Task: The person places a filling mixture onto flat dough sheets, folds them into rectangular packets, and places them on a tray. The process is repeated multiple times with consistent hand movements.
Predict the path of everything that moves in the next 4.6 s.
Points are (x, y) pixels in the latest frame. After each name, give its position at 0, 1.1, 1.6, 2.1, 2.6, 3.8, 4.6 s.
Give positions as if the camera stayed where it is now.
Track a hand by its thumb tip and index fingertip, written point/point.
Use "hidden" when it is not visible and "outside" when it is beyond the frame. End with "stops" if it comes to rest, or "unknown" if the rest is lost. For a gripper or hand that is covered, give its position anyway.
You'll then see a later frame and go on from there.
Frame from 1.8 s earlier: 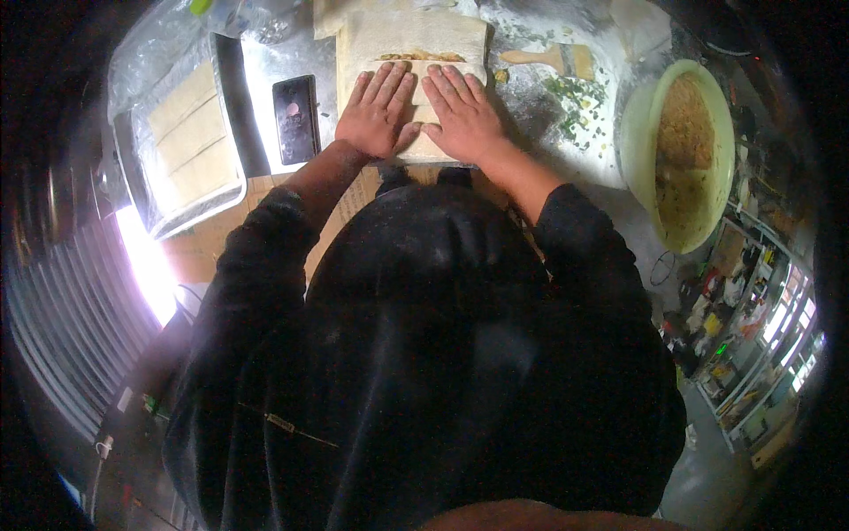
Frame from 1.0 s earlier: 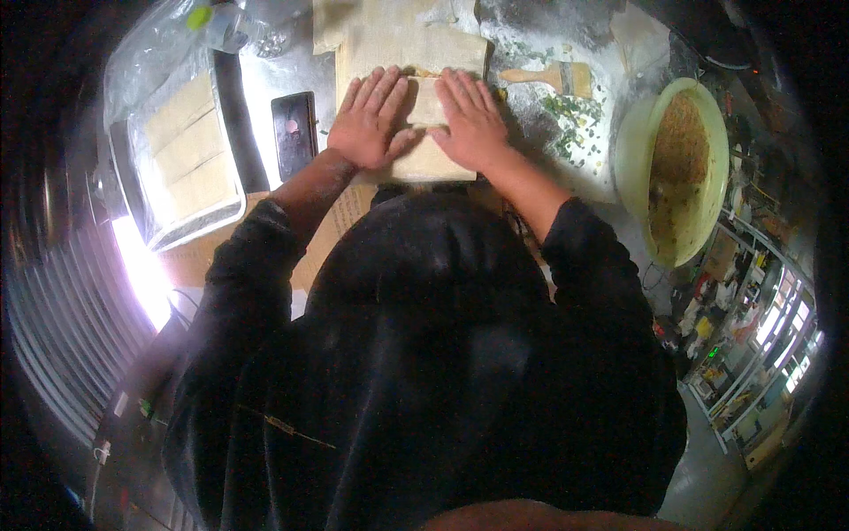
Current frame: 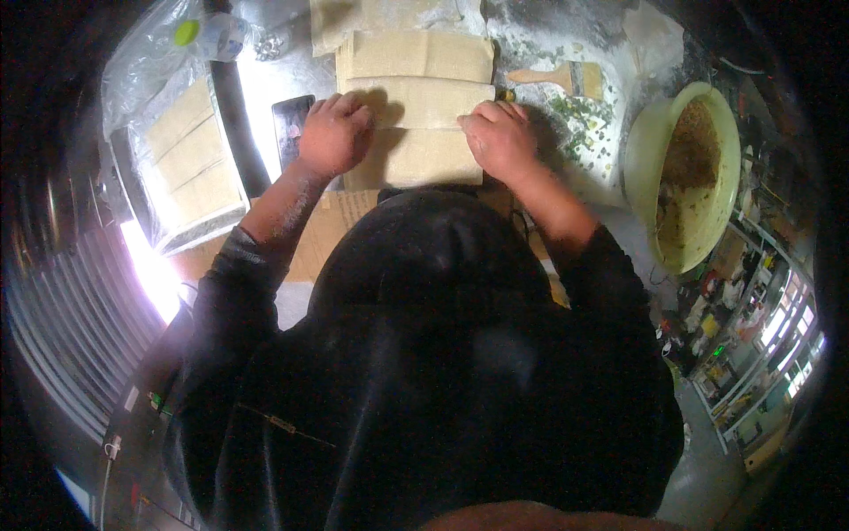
filled dough sheet packet: (419, 105) (420, 101) (416, 107) (416, 109) (419, 162) (400, 205) (174, 128)
filled dough sheet packet: (417, 158) (417, 158) (417, 158) (417, 158) (417, 158) (408, 176) (240, 114)
left hand: (364, 130)/(369, 114) (418, 125)/(414, 68) (416, 143)/(413, 92) (395, 99)/(395, 79) (360, 155)/(367, 124) (354, 223)/(360, 196) (167, 150)/(166, 138)
right hand: (471, 124)/(464, 119) (426, 122)/(432, 69) (422, 145)/(424, 97) (461, 110)/(467, 86) (502, 148)/(491, 123) (456, 197)/(451, 172) (210, 104)/(213, 90)

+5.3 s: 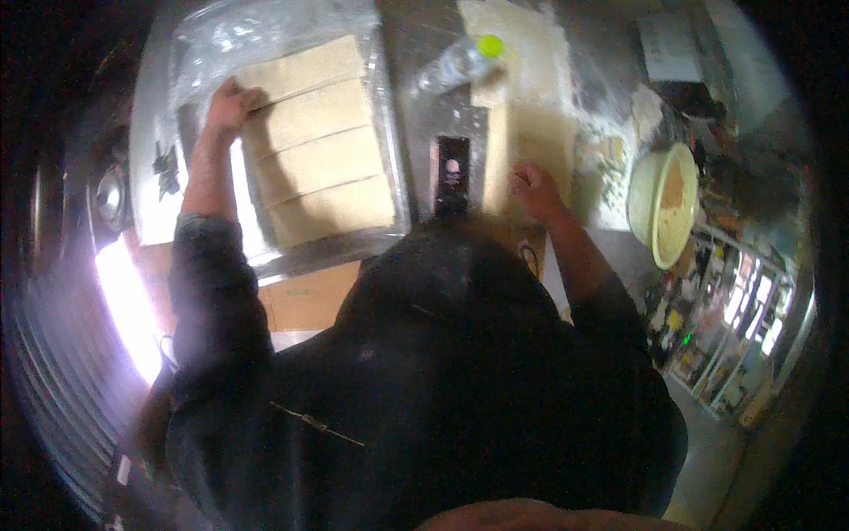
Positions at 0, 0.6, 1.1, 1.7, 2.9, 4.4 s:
flat square dough sheet: (533, 149) (533, 149) (532, 162) (524, 184) (523, 160) (522, 151)
left hand: (256, 95)/(253, 93) (436, 177)/(430, 162) (498, 208)/(499, 188) (493, 174)/(479, 161) (485, 145)/(477, 147) (508, 196)/(499, 192)
right hand: (509, 179)/(511, 171) (545, 215)/(547, 202) (544, 203)/(543, 202) (556, 194)/(557, 183) (553, 160)/(547, 157) (646, 218)/(652, 217)

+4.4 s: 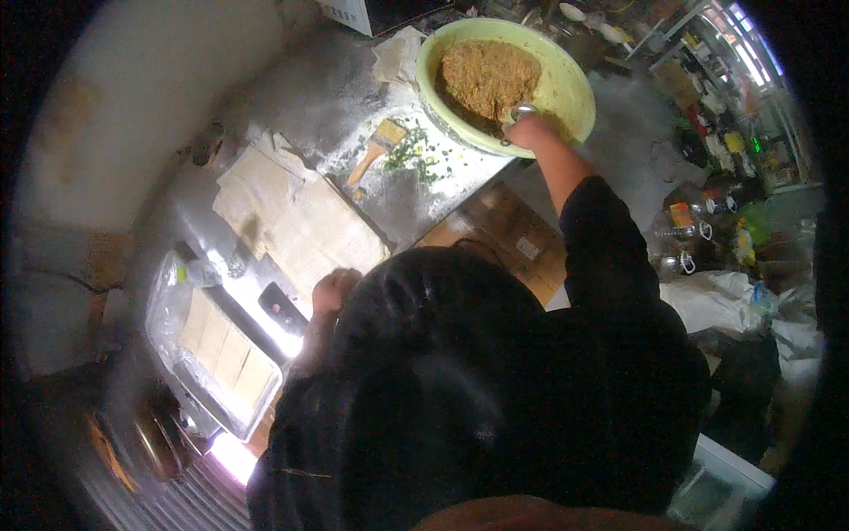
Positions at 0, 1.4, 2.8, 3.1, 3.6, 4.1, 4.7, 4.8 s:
metal ladle: (523, 115) (507, 98) (509, 114) (495, 112) (499, 120) (516, 121) (509, 130) (509, 127)
scoop of brown filling: hidden hidden hidden hidden (473, 111) (492, 107) (486, 116) (486, 112)
left hand: (349, 276)/(351, 275) (340, 268)/(346, 285) (335, 269)/(343, 282) (336, 270)/(344, 284) (331, 269)/(340, 287) (344, 272)/(338, 278) (330, 275)/(336, 283) (331, 275)/(337, 284)
right hand: (504, 129)/(521, 116) (532, 130)/(520, 114) (529, 145)/(519, 136) (516, 144)/(502, 131) (529, 146)/(516, 137) (563, 141)/(547, 135) (556, 150)/(542, 139) (555, 149)/(541, 139)

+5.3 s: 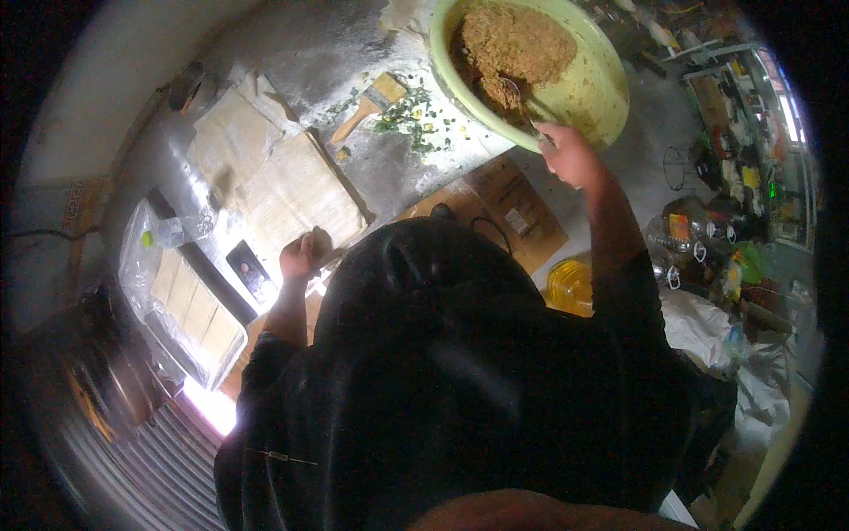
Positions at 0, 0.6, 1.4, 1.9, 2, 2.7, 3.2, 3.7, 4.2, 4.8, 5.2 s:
metal ladle: (523, 108) (523, 99) (529, 107) (344, 181) (307, 211) (266, 221) (375, 122) (507, 111) (534, 120) (649, 290) (649, 290)
scoop of brown filling: (499, 90) (498, 87) (502, 73) (331, 148) (304, 174) (296, 204) stops
left hand: (309, 232)/(314, 238) (310, 232)/(315, 240) (309, 233)/(315, 243) (316, 237)/(322, 238) (315, 245)/(320, 246) (301, 295)/(297, 293) (303, 279)/(304, 280) (294, 282)/(303, 283) (355, 279)/(358, 280) (441, 274)/(429, 256) (512, 226)/(516, 206)
right hand: (540, 140)/(534, 122) (537, 142)/(531, 119) (565, 138)/(552, 127) (448, 178)/(426, 157) (406, 197)/(387, 174) (365, 222)/(346, 202) (453, 165)/(452, 130) (522, 106)/(527, 117) (528, 121)/(526, 117) (512, 196)/(504, 167) (509, 272)/(485, 256)

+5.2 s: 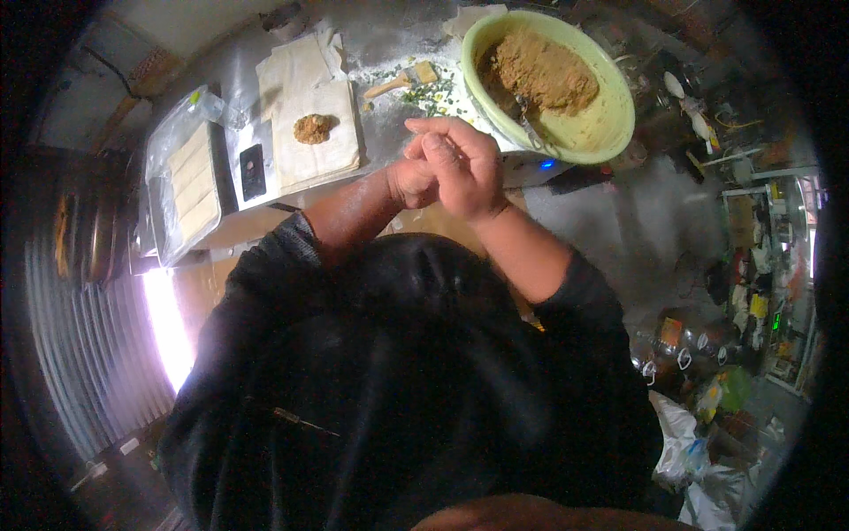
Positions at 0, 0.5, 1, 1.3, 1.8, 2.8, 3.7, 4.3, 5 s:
metal ladle: (527, 119) (527, 119) (527, 119) (527, 119) (527, 119) (443, 83) (444, 85) (471, 81) (219, 119)
left hand: (465, 166)/(479, 162) (448, 147)/(458, 154) (470, 394)/(511, 353) (452, 385)/(491, 350) (372, 344)/(411, 317) (244, 132)/(245, 107) (197, 215)/(201, 181) (298, 160)/(303, 153) (313, 171)/(317, 172)
right hand: (424, 140)/(411, 128) (478, 211)/(481, 202) (500, 287)/(504, 281) (492, 271)/(497, 265) (493, 256)/(499, 249) (562, 146)/(573, 135) (548, 133)/(558, 144) (551, 169)/(559, 154) (362, 140)/(361, 131)

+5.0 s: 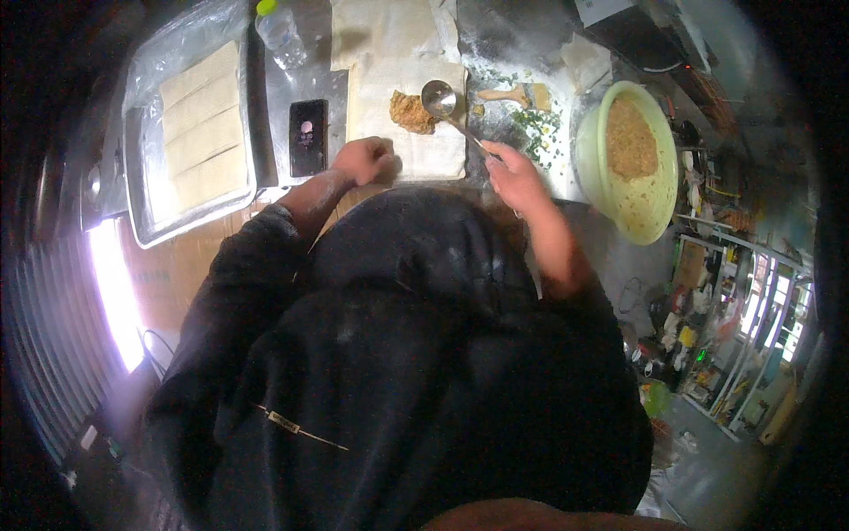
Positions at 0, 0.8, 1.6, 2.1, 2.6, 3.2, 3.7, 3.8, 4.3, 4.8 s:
metal ladle: (455, 121) (437, 108) (438, 124) (447, 149) (452, 135) (440, 113) (418, 130) (399, 133) (410, 104) (415, 117)
left hand: (390, 158)/(387, 156) (392, 158)/(389, 154) (393, 174)/(386, 158) stops
right hand: (488, 161)/(481, 144) (469, 141)/(467, 125) (468, 162)/(466, 143) (481, 183)/(474, 164) (480, 165)/(478, 150) (472, 142)/(464, 136) (456, 158)/(447, 150) (440, 160)/(434, 143) (440, 128)/(438, 113) (450, 149)/(446, 132)

